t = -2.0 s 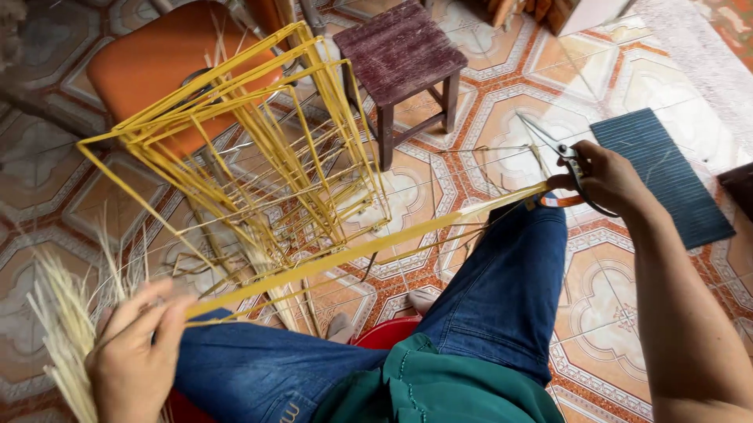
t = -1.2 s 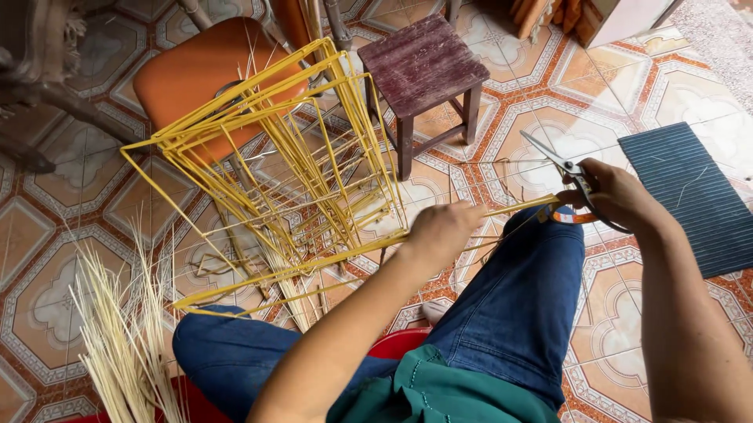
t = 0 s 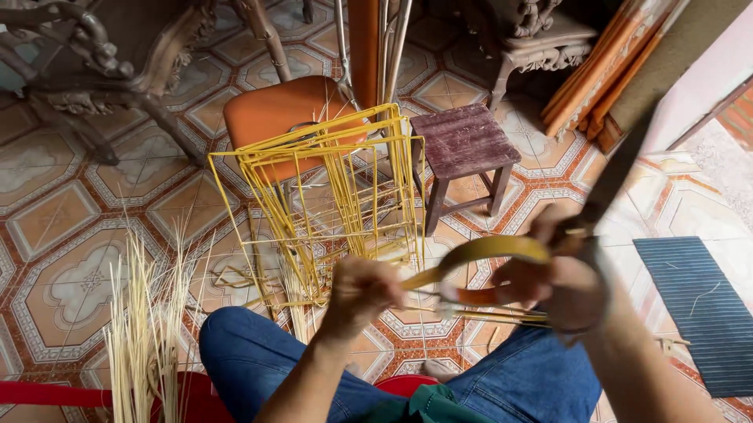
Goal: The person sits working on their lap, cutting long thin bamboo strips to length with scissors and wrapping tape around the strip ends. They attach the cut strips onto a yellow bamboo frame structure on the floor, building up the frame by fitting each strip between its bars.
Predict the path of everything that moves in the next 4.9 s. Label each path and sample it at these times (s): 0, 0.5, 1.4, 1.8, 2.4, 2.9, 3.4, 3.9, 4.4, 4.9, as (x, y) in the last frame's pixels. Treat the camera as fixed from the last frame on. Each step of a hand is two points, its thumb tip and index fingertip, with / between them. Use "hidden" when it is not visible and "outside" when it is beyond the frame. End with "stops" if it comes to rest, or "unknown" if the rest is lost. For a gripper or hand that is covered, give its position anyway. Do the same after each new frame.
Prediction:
metal scissors: (582, 229) (436, 260) (706, 309) (664, 301) (638, 299) (602, 298) (332, 214) (275, 256) (323, 260) (504, 248)
roll of yellow tape: (494, 271) (363, 302) (657, 337) (618, 329) (594, 336) (554, 313) (292, 272) (262, 309) (287, 301) (470, 287)
wire frame with yellow tape: (441, 308) (426, 339) (435, 326) (436, 322) (424, 317) (402, 299) (423, 300) (423, 297) (412, 303) (415, 311)
left hand: (390, 289)/(397, 304) (299, 315)/(313, 312) (270, 316)/(274, 320) (290, 308)/(302, 297) (500, 314)/(508, 287) (546, 306)/(538, 300) (219, 246)/(235, 257) (196, 301)/(218, 301) (225, 299)/(239, 295) (198, 293)/(217, 296)
right hand: (564, 268)/(545, 245) (411, 294)/(407, 270) (670, 341)/(670, 314) (636, 327)/(633, 305) (621, 320)/(606, 304) (585, 312)/(574, 292) (327, 277)/(328, 247) (273, 302)/(274, 278) (321, 302)/(321, 280) unknown

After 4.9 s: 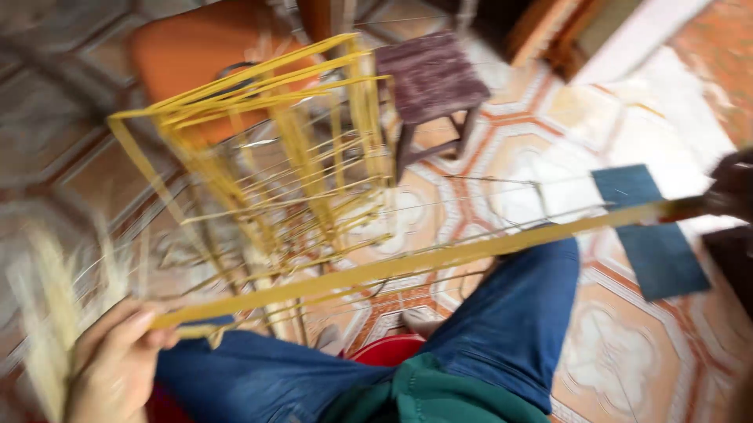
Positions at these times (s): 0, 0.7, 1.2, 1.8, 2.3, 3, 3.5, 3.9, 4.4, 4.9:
metal scissors: (489, 209) (660, 163) (661, 162) (678, 157) (693, 152) (650, 160) (639, 164) (630, 174) (667, 170) (582, 174)
roll of yellow tape: (456, 256) (615, 206) (606, 206) (626, 203) (645, 200) (602, 202) (597, 207) (585, 207) (620, 192) (510, 238)
wire frame with yellow tape: (394, 282) (375, 269) (383, 267) (395, 267) (390, 262) (394, 254) (396, 251) (381, 255) (368, 259) (393, 302)
left hand: (136, 316)/(162, 313) (125, 316)/(147, 322) (147, 314)/(163, 307) (310, 275)/(308, 261) (308, 264)/(303, 260) (392, 248)/(387, 238) (457, 233)/(452, 200) (557, 202)/(558, 184) (592, 194)/(578, 187) (421, 283)/(420, 289)

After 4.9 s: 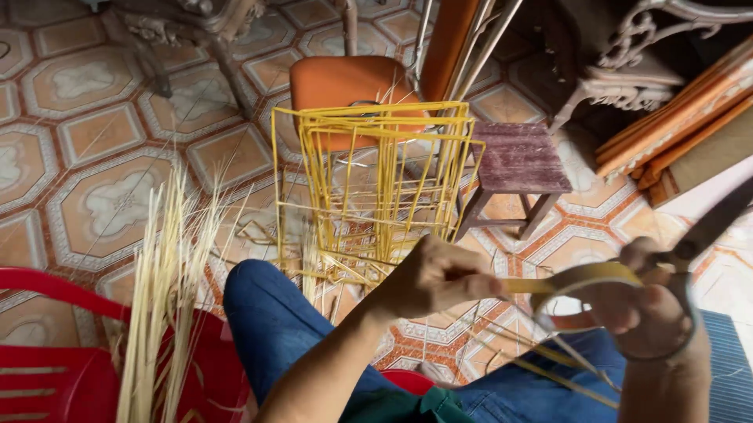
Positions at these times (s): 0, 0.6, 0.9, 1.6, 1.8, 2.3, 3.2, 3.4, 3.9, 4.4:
metal scissors: (676, 261) (547, 294) outside (665, 329) (665, 337) (683, 326) outside (639, 419) (577, 356) (610, 360)
roll of yellow tape: (586, 297) (467, 311) (680, 389) (643, 365) (644, 372) (660, 366) (679, 316) (677, 313) (682, 325) (685, 175)
wire frame with yellow tape: (453, 317) (423, 325) (447, 321) (479, 319) (476, 318) (493, 317) (480, 297) (478, 296) stops
left hand: (497, 295)/(489, 307) (356, 294)/(370, 293) (384, 295)/(384, 298) (465, 311)/(486, 294) (492, 316)/(519, 302) (539, 335)/(541, 298) (621, 334)/(631, 321) (623, 332)/(631, 318) (619, 334)/(635, 325) (647, 221)/(650, 210)
right hand: (655, 291)/(631, 264) (522, 328)/(509, 289) (718, 387)/(724, 364) (635, 353)/(657, 344) (640, 360)/(666, 357) (657, 355)/(675, 339) (719, 395)/outside outside (551, 396)/(560, 362) (575, 384)/(584, 368)

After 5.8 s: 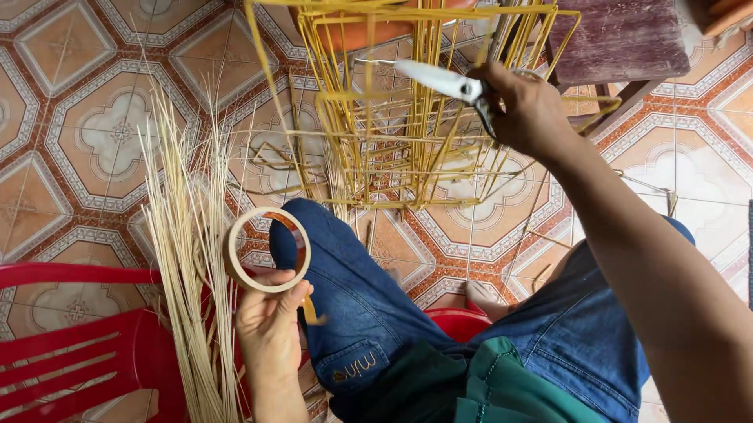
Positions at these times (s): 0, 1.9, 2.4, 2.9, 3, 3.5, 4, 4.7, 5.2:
metal scissors: (471, 90) (585, 301) (724, 303) outside outside (663, 295) (660, 240) outside outside
roll of yellow tape: (268, 250) hidden hidden (275, 225) (279, 217) outside (254, 126) (272, 131) (267, 139)
wire frame with yellow tape: (412, 82) (396, 94) stops
bare pale wire frame: (635, 206) (628, 236) (741, 222) (717, 245) (712, 259) (464, 329) (494, 267) (524, 315) (529, 299)
right hand: (480, 101)/(474, 82) (572, 298)/(583, 307) (702, 304)/(719, 312) outside outside (650, 343)/(639, 319) (657, 280)/(636, 262) (750, 353)/outside (741, 348)/outside

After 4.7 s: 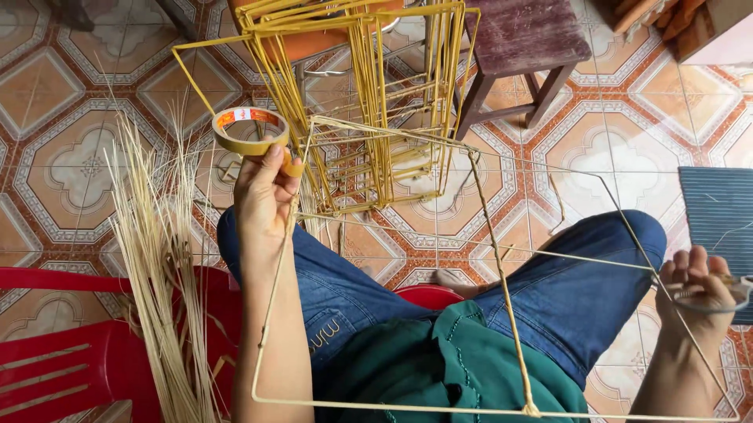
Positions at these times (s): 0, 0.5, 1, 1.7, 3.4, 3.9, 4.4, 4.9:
metal scissors: (732, 288) (709, 293) (680, 214) (643, 117) hidden hidden (607, 173) (465, 144)
roll of yellow tape: (251, 130) (247, 138) (216, 117) (254, 152) (253, 151) (233, 142) (352, 153) (416, 184)
bare pale wire frame: (494, 270) (494, 253) (472, 133) (450, 145) (440, 142) (439, 150) (414, 148) (414, 148)
left hand: (274, 148)/(271, 141) (269, 153)/(267, 144) (231, 121)/(234, 116) (269, 149)/(268, 148) (269, 149)/(265, 150) (260, 155)/(250, 150) (349, 213)/(349, 183) (365, 222)/(372, 168)

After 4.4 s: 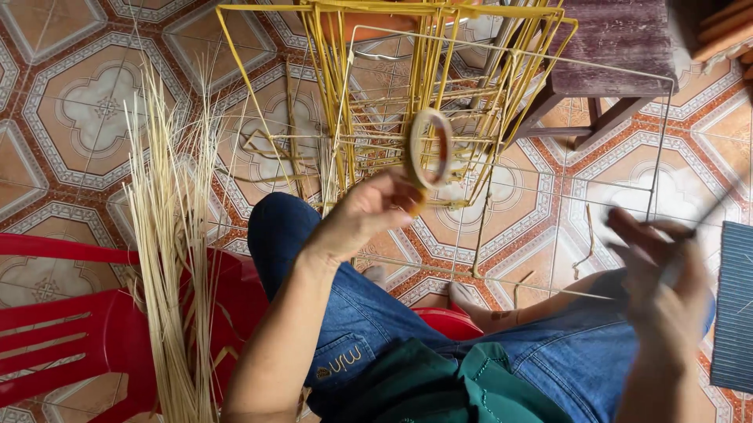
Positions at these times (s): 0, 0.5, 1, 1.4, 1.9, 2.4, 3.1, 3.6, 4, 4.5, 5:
metal scissors: (688, 235) (554, 170) (494, 147) (437, 116) (434, 121) (438, 124) (435, 118) (745, 178) (702, 189) (691, 190) (689, 191)
roll of yellow tape: (428, 149) (485, 198) (441, 165) (404, 144) (404, 143) (406, 149) (408, 143) (699, 211) (678, 220) (657, 219) (651, 214)
bare pale wire frame: (494, 165) (494, 165) (494, 165) (500, 152) (506, 150) (503, 151) (507, 149) (491, 174) (501, 174) (527, 164) (511, 168)
left hand: (408, 212)/(416, 181) (417, 224)/(440, 169) (368, 153)/(379, 117) (335, 131)/(353, 103) (346, 129)/(352, 107) (345, 135)/(350, 111) (354, 138)/(349, 130) (338, 142)/(329, 137) (340, 142)/(329, 135) (379, 134)/(373, 124) (479, 172)/(479, 170)
right hand: (638, 251)/(652, 231) (510, 200)/(517, 170) (466, 164)/(471, 143) (411, 140)/(413, 126) (413, 140)/(414, 128) (416, 143)/(417, 131) (421, 137)/(420, 123) (714, 206)/(718, 181) (667, 206)/(703, 207) (655, 202)/(677, 198) (656, 202)/(671, 199)

